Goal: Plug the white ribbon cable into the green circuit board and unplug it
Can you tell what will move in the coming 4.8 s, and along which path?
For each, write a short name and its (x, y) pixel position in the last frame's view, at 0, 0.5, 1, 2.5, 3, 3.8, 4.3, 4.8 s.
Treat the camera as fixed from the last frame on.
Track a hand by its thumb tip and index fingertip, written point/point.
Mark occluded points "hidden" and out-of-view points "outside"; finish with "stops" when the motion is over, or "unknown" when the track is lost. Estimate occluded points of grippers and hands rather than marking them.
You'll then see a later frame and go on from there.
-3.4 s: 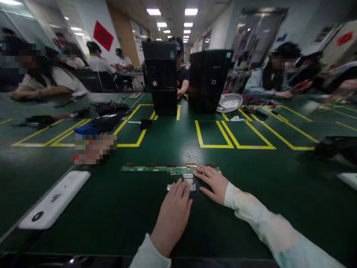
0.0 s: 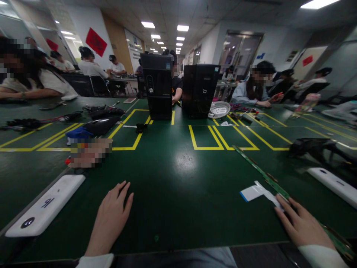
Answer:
white ribbon cable with blue tip: hidden hidden (261, 162) (147, 206) stops
long green circuit board: hidden hidden (276, 160) (276, 160) (275, 159) (273, 164) (257, 171) (208, 165)

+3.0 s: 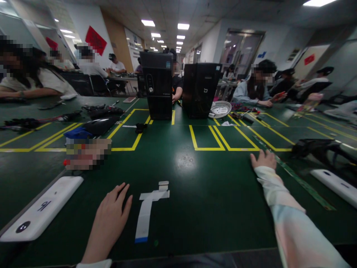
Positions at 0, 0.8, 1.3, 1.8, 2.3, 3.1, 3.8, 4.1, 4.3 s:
white ribbon cable with blue tip: (147, 208) (147, 208) (147, 208) (147, 208) (147, 208) (147, 208) (154, 200) (148, 201) (153, 202)
long green circuit board: (278, 161) (276, 165) (260, 173) (209, 167) (177, 169) (172, 171) (170, 171) (164, 174) (165, 173)
left hand: (131, 197)/(127, 186) (131, 197)/(127, 185) (131, 197)/(127, 186) (131, 197)/(127, 185) (131, 197)/(127, 186) (131, 197)/(127, 186) (161, 199)/(161, 185) (171, 200)/(171, 188) (178, 202)/(178, 188)
right hand: (251, 154)/(260, 151) (266, 167)/(272, 164) (264, 185)/(259, 176) (215, 178)/(209, 170) (179, 186)/(175, 174) (185, 189)/(178, 178) (197, 186)/(192, 174) (192, 187)/(187, 176) (193, 188)/(187, 176)

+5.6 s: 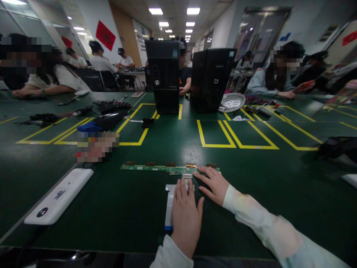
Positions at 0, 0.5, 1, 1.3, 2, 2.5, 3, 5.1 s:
white ribbon cable with blue tip: (172, 198) (172, 198) (172, 197) (171, 196) (173, 197) (177, 197) (227, 206) (288, 170)
long green circuit board: (171, 169) (171, 169) (171, 169) (171, 169) (171, 169) (172, 170) (221, 176) (303, 159)
left hand: (199, 197)/(190, 182) (198, 196)/(189, 181) (199, 195)/(189, 180) (199, 191)/(189, 176) (125, 194)/(120, 184) (129, 192)/(124, 181) stops
right hand: (200, 187)/(194, 174) (201, 188)/(194, 174) (201, 188)/(194, 175) (201, 188)/(194, 174) (196, 191)/(188, 179) (195, 195)/(188, 180) (248, 212)/(238, 192) (306, 178)/(310, 178)

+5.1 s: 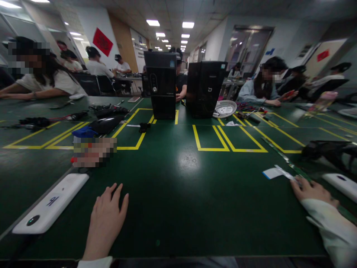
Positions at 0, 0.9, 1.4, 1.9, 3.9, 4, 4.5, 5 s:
white ribbon cable with blue tip: (277, 172) (180, 179) (159, 205) (151, 214) stops
long green circuit board: (290, 164) (290, 164) (290, 164) (290, 164) hidden (253, 176) (202, 170) (173, 173)
right hand: (292, 178)/(296, 179) (195, 177)/(190, 169) (179, 198)/(170, 187) (173, 210)/(164, 193) unknown

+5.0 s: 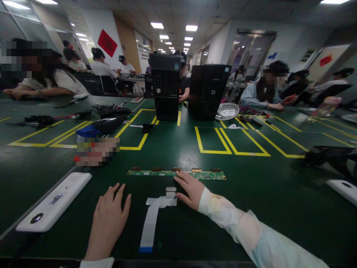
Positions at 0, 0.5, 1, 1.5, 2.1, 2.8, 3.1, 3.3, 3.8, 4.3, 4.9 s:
white ribbon cable with blue tip: (153, 214) (153, 214) (153, 214) (156, 206) (173, 201) (174, 197) stops
left hand: (128, 196)/(123, 186) (128, 196)/(123, 186) (132, 197)/(128, 186) (172, 207)/(175, 193) (191, 205)/(192, 190) (191, 201)/(191, 186) stops
right hand: (175, 196)/(174, 178) (197, 190)/(190, 178) (206, 191)/(201, 178) (199, 189)/(195, 177) stops

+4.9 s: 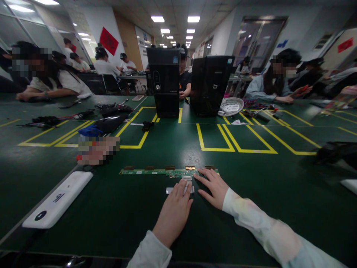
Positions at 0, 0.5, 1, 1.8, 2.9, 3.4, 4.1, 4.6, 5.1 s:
white ribbon cable with blue tip: (174, 195) (174, 195) (174, 201) (180, 202) (284, 189) (269, 183) (247, 176) (166, 196) (143, 213)
long green circuit board: (170, 173) (170, 173) (170, 173) (175, 174) (313, 192) (309, 185) (300, 170) stops
left hand: (190, 199)/(191, 184) (191, 198)/(191, 183) (151, 196)/(150, 180) (132, 194)/(130, 181) (132, 194)/(130, 181) (132, 195)/(130, 182) (133, 194)/(130, 182) (132, 193)/(131, 181) (129, 192)/(131, 182)
right hand: (200, 190)/(194, 176) (199, 190)/(194, 176) (200, 190)/(194, 175) (200, 202)/(192, 185) (306, 211)/(311, 201) unknown

